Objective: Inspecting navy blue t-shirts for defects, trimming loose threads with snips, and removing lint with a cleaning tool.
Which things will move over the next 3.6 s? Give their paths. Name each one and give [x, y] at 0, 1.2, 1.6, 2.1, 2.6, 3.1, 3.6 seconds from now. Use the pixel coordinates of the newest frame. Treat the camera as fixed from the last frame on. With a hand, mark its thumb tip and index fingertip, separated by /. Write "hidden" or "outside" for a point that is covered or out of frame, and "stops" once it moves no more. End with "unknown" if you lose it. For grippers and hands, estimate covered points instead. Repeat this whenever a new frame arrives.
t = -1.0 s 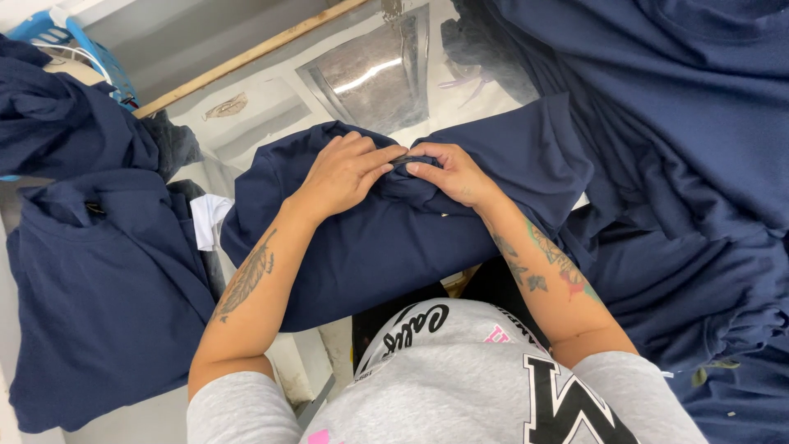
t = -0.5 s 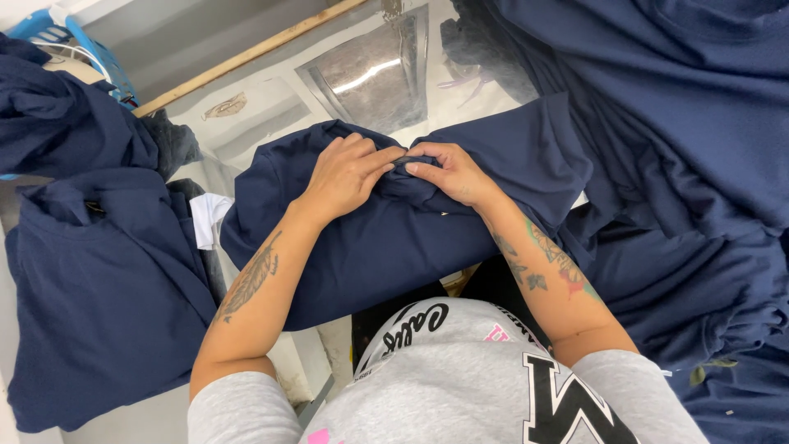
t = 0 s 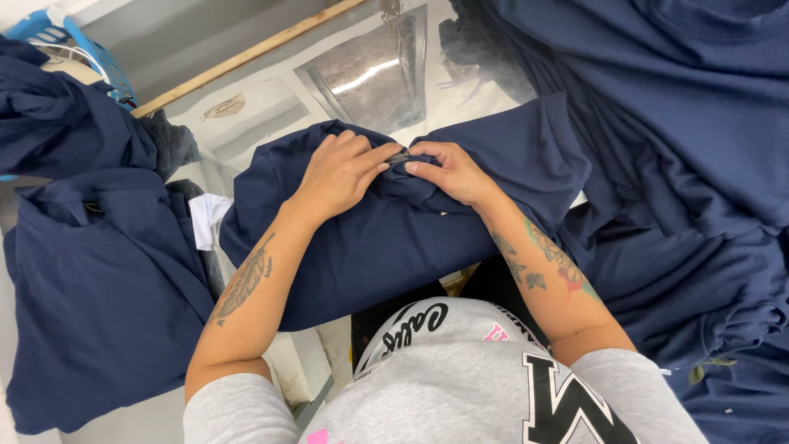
thread snips: [396, 158] [398, 159] [385, 144] [406, 163] [401, 164] [372, 158] [410, 169]
left hand: [387, 163]/[399, 150] [394, 165]/[402, 154] [388, 158]/[394, 137] [416, 166]/[419, 161] [396, 164]/[400, 159] [390, 162]/[392, 153] [394, 163]/[387, 169]

